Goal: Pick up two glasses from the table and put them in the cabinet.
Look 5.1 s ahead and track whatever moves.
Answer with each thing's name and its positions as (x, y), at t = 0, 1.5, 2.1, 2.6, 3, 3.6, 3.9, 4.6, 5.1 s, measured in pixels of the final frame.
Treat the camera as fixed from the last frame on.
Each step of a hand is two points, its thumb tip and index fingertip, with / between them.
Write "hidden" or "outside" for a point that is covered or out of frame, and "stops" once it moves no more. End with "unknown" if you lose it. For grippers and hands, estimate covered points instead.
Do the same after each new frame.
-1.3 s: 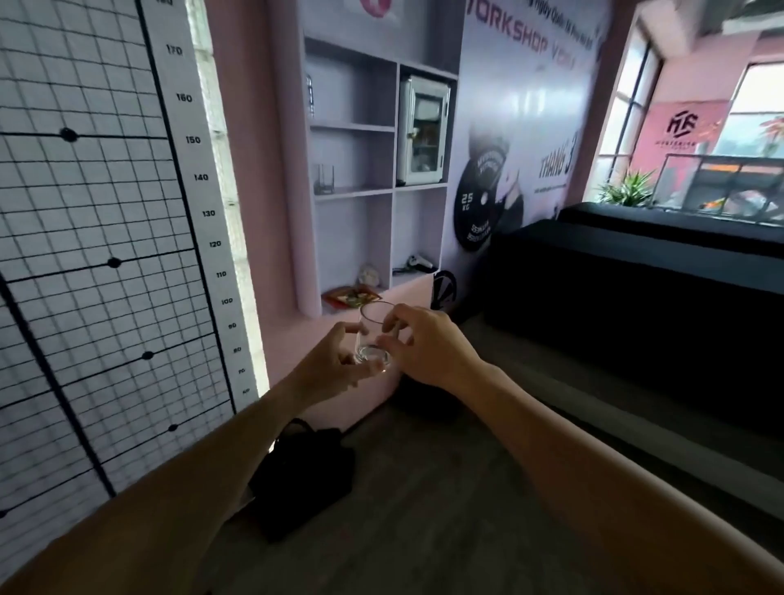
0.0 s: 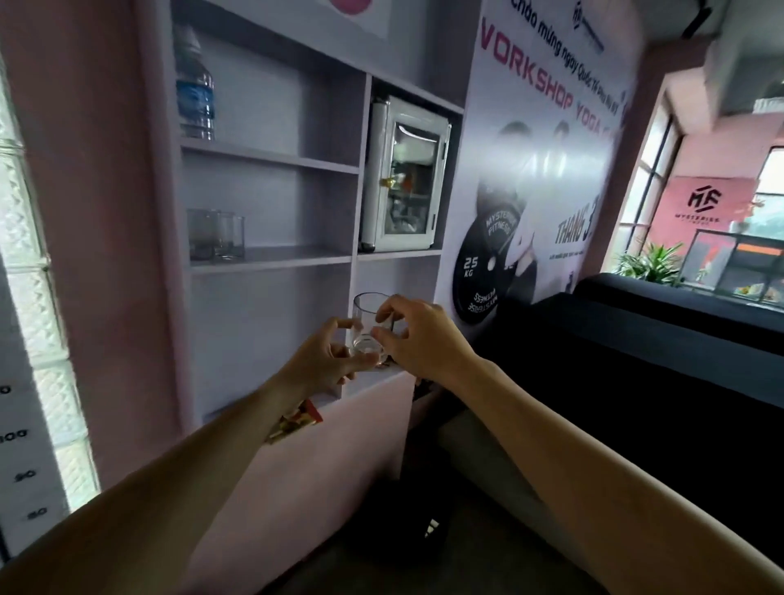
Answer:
clear drinking glass: (372, 329) (275, 234) (261, 232) (266, 226) (271, 223) (288, 214) stops
clear drinking glass: (228, 237) (228, 237) (228, 237) (228, 237) (228, 237) (234, 234) (248, 230) (296, 231) (290, 223)
left hand: (379, 352)/(361, 324) (290, 246)/(268, 254) (258, 250)/(249, 253) (266, 250)/(253, 241) (270, 251)/(261, 244) (242, 246)/(234, 245) (253, 245)/(245, 242) (295, 242)/(283, 241) (283, 239)/(272, 234)
right hand: (371, 325)/(375, 317) (280, 231)/(280, 227) (271, 242)/(276, 221) (268, 240)/(261, 229) (267, 238)/(258, 232) (246, 227)/(238, 217) (253, 225)/(256, 223) (297, 224)/(296, 218) (291, 230)/(290, 217)

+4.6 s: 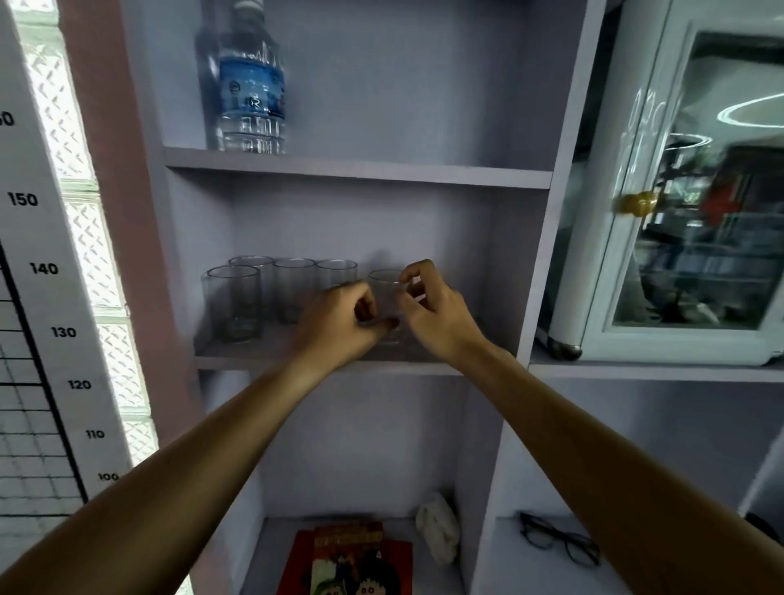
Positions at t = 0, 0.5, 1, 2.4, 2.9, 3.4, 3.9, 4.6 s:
clear drinking glass: (387, 305) (377, 291) (375, 278) stops
clear drinking glass: (235, 303) (235, 303) (235, 303) (390, 305) (426, 304) (419, 298) (419, 296) (410, 288)
left hand: (395, 321)/(370, 319) (379, 313)/(368, 300) (330, 314)/(319, 313) (414, 330)/(382, 307) (421, 322)/(406, 304) (420, 325)/(407, 298) (415, 326)/(410, 306) (347, 317)/(325, 260)
right hand: (399, 291)/(402, 279) (390, 300)/(396, 275) (347, 307)/(343, 290) (411, 295)/(404, 298) (438, 309)/(435, 278) (424, 311)/(420, 282) (417, 311)/(417, 283) (365, 314)/(380, 262)

